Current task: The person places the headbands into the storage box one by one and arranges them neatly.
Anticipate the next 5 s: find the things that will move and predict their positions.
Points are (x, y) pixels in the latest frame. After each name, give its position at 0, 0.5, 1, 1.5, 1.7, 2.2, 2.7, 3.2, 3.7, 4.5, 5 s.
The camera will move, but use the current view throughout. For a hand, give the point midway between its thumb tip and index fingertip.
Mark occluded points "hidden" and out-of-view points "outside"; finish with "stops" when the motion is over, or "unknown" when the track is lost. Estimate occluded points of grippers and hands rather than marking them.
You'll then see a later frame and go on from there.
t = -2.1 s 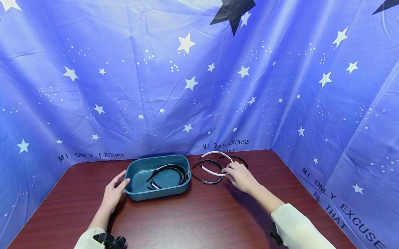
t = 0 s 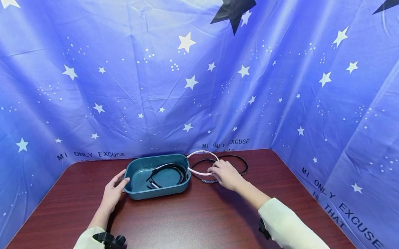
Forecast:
white headband: (204, 163) (201, 163) (198, 162) (191, 163) (189, 164) (184, 166) (181, 166) (177, 168) (173, 169) (169, 171) (169, 170)
right hand: (212, 174) (209, 174) (206, 174) (199, 175) (197, 176) (193, 177) (189, 178) (185, 180) (182, 181) (177, 183) (177, 182)

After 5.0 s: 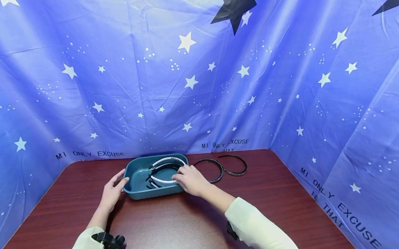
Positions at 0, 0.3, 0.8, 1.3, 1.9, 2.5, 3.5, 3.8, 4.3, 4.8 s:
right hand: (176, 181) (175, 182) (175, 183) (175, 183) (174, 183) (174, 183) (179, 180) (183, 176) (191, 173) (200, 172)

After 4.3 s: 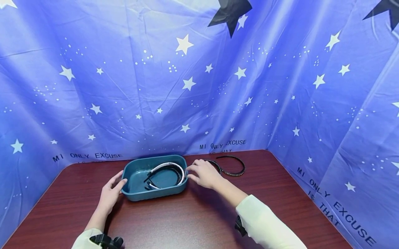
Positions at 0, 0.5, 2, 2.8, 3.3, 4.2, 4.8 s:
right hand: (189, 174) (198, 172) (219, 171) (233, 173) (239, 174) stops

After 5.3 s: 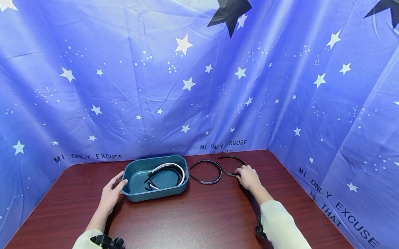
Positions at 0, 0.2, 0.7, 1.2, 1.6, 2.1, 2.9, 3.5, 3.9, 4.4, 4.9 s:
black toothed headband: (233, 167) (234, 167) (236, 165) (235, 164) (235, 164) (232, 164) (228, 164) (224, 164) (223, 164) (220, 164) (216, 163)
right hand: (239, 176) (241, 175) (244, 174) (244, 174) (244, 175) (241, 175) (238, 175) (235, 175) (234, 175) (232, 175) (228, 174)

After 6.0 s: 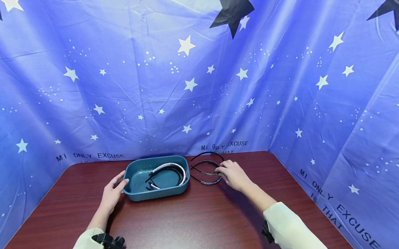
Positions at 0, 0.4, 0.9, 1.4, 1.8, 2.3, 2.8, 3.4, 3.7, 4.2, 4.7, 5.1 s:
black toothed headband: (208, 163) (205, 163) (201, 162) (196, 162) (193, 162) (189, 163) (186, 162) (179, 165) (176, 166) (172, 168) (168, 171) (166, 172)
right hand: (220, 174) (217, 174) (212, 174) (208, 173) (205, 172) (201, 173) (198, 172) (191, 175) (189, 176) (185, 178) (181, 181) (179, 182)

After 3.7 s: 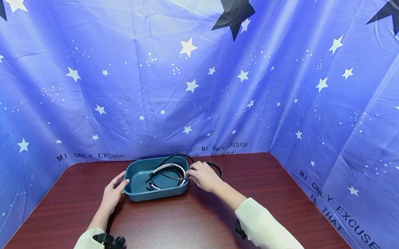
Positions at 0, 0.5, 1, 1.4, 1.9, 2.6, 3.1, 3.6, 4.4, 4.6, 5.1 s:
black toothed headband: (177, 167) (172, 169) (169, 172) (167, 173) stops
right hand: (190, 177) (186, 179) (182, 181) (180, 183) (179, 183) (179, 183) (179, 184) (179, 183) (179, 183) (180, 181) (188, 174)

